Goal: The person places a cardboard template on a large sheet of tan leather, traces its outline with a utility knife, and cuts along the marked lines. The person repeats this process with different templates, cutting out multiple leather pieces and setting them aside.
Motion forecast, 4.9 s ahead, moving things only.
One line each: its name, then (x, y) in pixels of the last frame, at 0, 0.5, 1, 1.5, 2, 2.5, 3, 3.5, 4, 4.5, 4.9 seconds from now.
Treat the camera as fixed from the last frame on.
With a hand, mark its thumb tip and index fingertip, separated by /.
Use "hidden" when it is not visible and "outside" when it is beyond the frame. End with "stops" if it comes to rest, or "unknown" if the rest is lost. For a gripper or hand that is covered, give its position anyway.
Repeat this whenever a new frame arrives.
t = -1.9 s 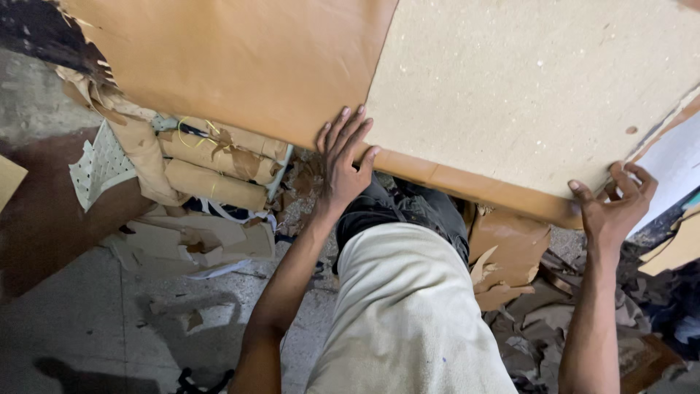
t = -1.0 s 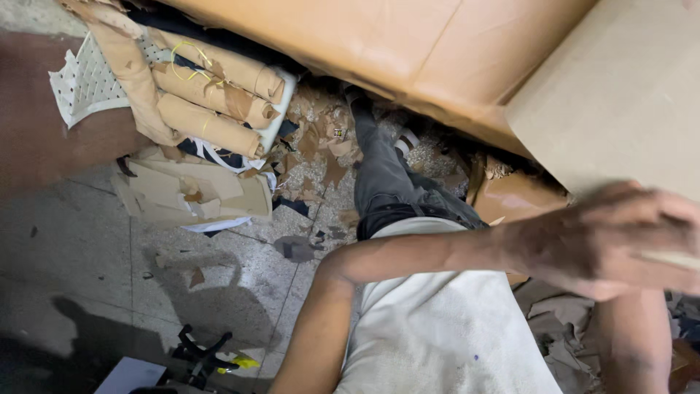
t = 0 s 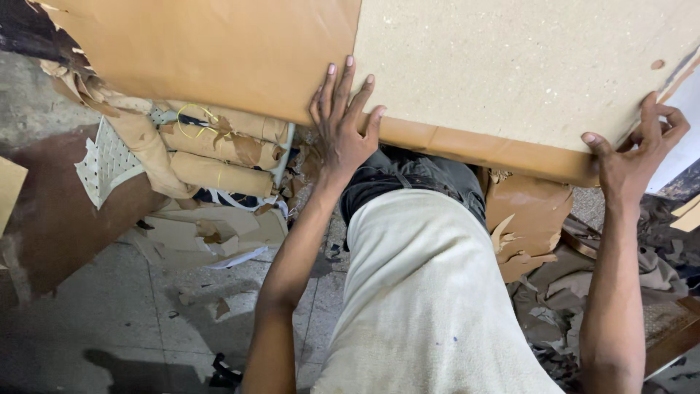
large cardboard template: (514, 60) (523, 39) (590, 89) (577, 140) (515, 13) (537, 25) (562, 8) (565, 9) (562, 14) (553, 13) (541, 33)
large tan leather sheet: (219, 55) (219, 55) (219, 55) (219, 55) (219, 55) (219, 55) (219, 55) outside outside outside outside
left hand: (381, 107)/(372, 75) (378, 106)/(371, 75) (489, 230)/(501, 236) (478, 268)/(499, 275) (351, 78)/(357, 52) (399, 47)/(385, 10) (561, 71)/(586, 34) (635, 106)/(659, 66) (619, 115)/(633, 73) (613, 111)/(633, 68) (591, 124)/(609, 86)
right hand: (582, 151)/(649, 108) (571, 152)/(637, 121) (551, 141)/(616, 113) (538, 139)/(606, 109) (552, 154)/(619, 125) (547, 142)/(623, 108) (635, 142)/(658, 142) (643, 143)/(647, 145) outside outside (663, 129)/(664, 130)

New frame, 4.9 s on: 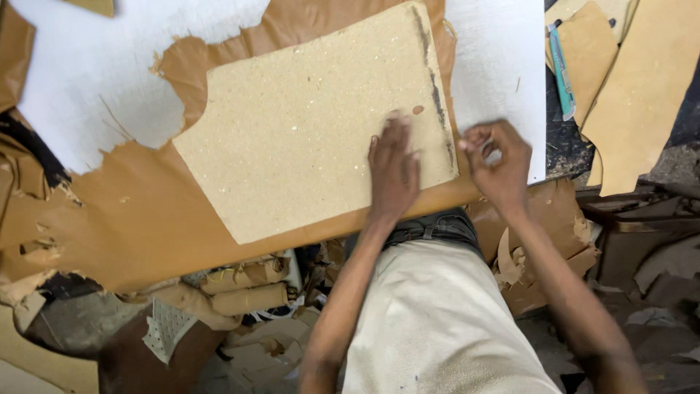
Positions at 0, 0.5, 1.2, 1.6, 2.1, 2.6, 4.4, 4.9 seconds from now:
large cardboard template: (323, 129) (332, 119) (336, 116) (320, 134) (376, 165) (324, 134) (313, 115) (304, 103)
left hand: (414, 156)/(407, 124) (267, 220)/(244, 211) (262, 222)/(250, 214) (287, 276)/(280, 276) (357, 291)/(360, 290) (249, 225)/(241, 213) unknown
right hand: (462, 134)/(463, 134) (441, 172)/(455, 152) (439, 171)/(460, 140) (425, 162)/(443, 124) (448, 156)/(456, 136) (458, 145)/(464, 115) (433, 141)/(440, 88) (429, 134)/(433, 80)

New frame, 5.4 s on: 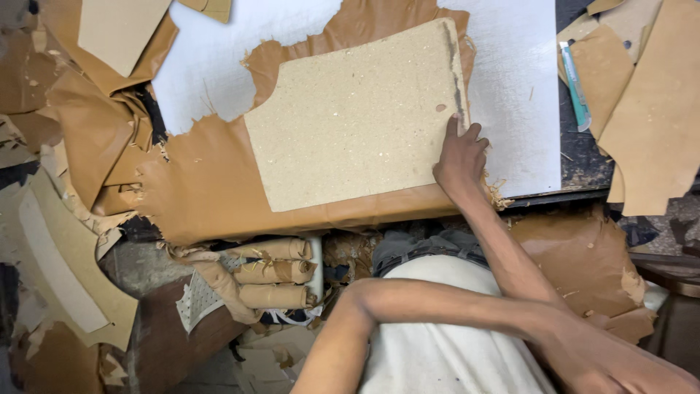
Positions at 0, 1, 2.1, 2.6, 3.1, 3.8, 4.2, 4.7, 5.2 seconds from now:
large cardboard template: (359, 120) (362, 137) (374, 156) stops
teal utility knife: (574, 85) hidden (236, 176) (230, 145) (247, 136) (277, 90) (278, 83) (510, 40) (508, 36)
left hand: outside (300, 170)/(271, 156) (320, 180)/(314, 170) (311, 187)/(292, 170) (309, 185)/(293, 170) (310, 184)/(294, 169) (315, 181)/(295, 166) (325, 170)/(297, 152) (485, 138)/(474, 76)
right hand: (448, 162)/(462, 117) (478, 68)/(472, 72) (245, 146)/(255, 148) (266, 133)/(256, 130) (297, 135)/(273, 130) (315, 88)/(311, 84) (323, 89)/(309, 85) (558, 57)/(543, 50) (511, 59)/(513, 47)

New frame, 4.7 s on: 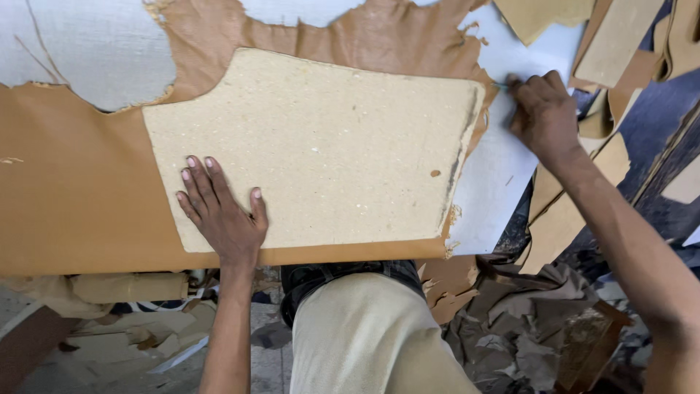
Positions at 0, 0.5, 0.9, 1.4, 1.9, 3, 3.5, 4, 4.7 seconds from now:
large cardboard template: (317, 159) (317, 159) (317, 159) (317, 159) (317, 159) hidden hidden hidden (354, 155)
teal utility knife: (503, 86) (497, 92) (484, 90) (459, 242) (519, 262) (267, 251) (259, 254) (354, 252) (483, 233)
left hand: (253, 186)/(208, 160) (447, 176)/(456, 112) (442, 181)/(465, 99) (446, 174)/(451, 115) (449, 173)/(458, 108) (252, 143)/(224, 122) unknown
right hand: (525, 104)/(517, 94) (496, 105)/(499, 91) (482, 102)/(480, 104) (457, 251)/(460, 242) (501, 263)/(490, 242) (238, 269)/(207, 245) (221, 273)/(200, 250) (313, 263)/(295, 244) (486, 239)/(481, 224)

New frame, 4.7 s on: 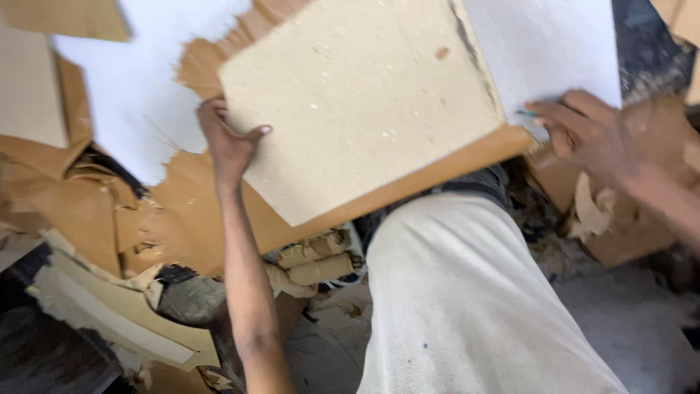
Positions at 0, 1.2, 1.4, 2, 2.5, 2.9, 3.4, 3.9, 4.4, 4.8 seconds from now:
large cardboard template: (361, 98) (113, 15) (113, 15) hidden hidden hidden hidden hidden hidden hidden
teal utility knife: (533, 114) (526, 112) (516, 120) (521, 141) (544, 128) (485, 98) outside outside outside (424, 67)
tan leather garment panel: hidden (372, 93) (362, 95) (386, 106) (431, 84) (405, 118) outside outside outside hidden
long jagged leather offcut: hidden hidden hidden outside outside outside outside outside outside (347, 100)
small curved leather scrap: hidden hidden hidden (217, 113) (217, 113) (217, 113) (217, 113) (192, 120) (240, 81) (217, 121)
left hand: (267, 130)/(219, 106) (169, 51)/(168, 38) (358, 190)/(334, 153) (277, 229)/(268, 227) (247, 131)/(214, 134) (247, 122)/(215, 112) (193, 151)/(186, 139) (226, 143)/(213, 137) (283, 39)/(268, 23) (306, 154)/(301, 149)
right hand: (542, 119)/(523, 104) (503, 121)/(519, 118) (488, 120)/(503, 121) (502, 129)/(515, 128) (527, 122)/(535, 134) (470, 102)/(479, 112) outside outside outside (406, 79)/(429, 83)

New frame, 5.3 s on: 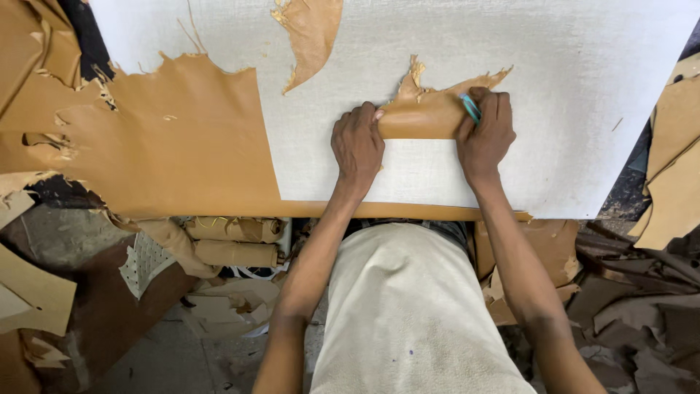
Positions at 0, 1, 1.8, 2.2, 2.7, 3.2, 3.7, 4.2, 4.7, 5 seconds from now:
teal utility knife: (470, 107) (504, 114) (405, 117) (425, 119) (535, 127) (350, 148) (357, 174) (450, 137) (455, 149) (499, 156)
long jagged leather offcut: (427, 112) (412, 102) (397, 119) (397, 119) (397, 119) (397, 119) (397, 119) (397, 119) (424, 100) (461, 88)
left hand: (380, 110)/(376, 117) (450, 147)/(451, 106) (370, 166)/(360, 129) (372, 166)/(363, 131) (368, 162)/(358, 129) (330, 139)/(317, 133) (340, 132)/(330, 134) (347, 205)/(361, 192) (431, 127)/(448, 110) (457, 130)/(454, 121)
right hand: (477, 107)/(476, 90) (476, 118)/(498, 118) (374, 131)/(345, 106) (388, 130)/(368, 112) (498, 129)/(484, 111) (349, 151)/(351, 139) (353, 178)/(355, 167) (450, 143)/(455, 129) (454, 152)/(457, 139) (491, 161)/(498, 145)

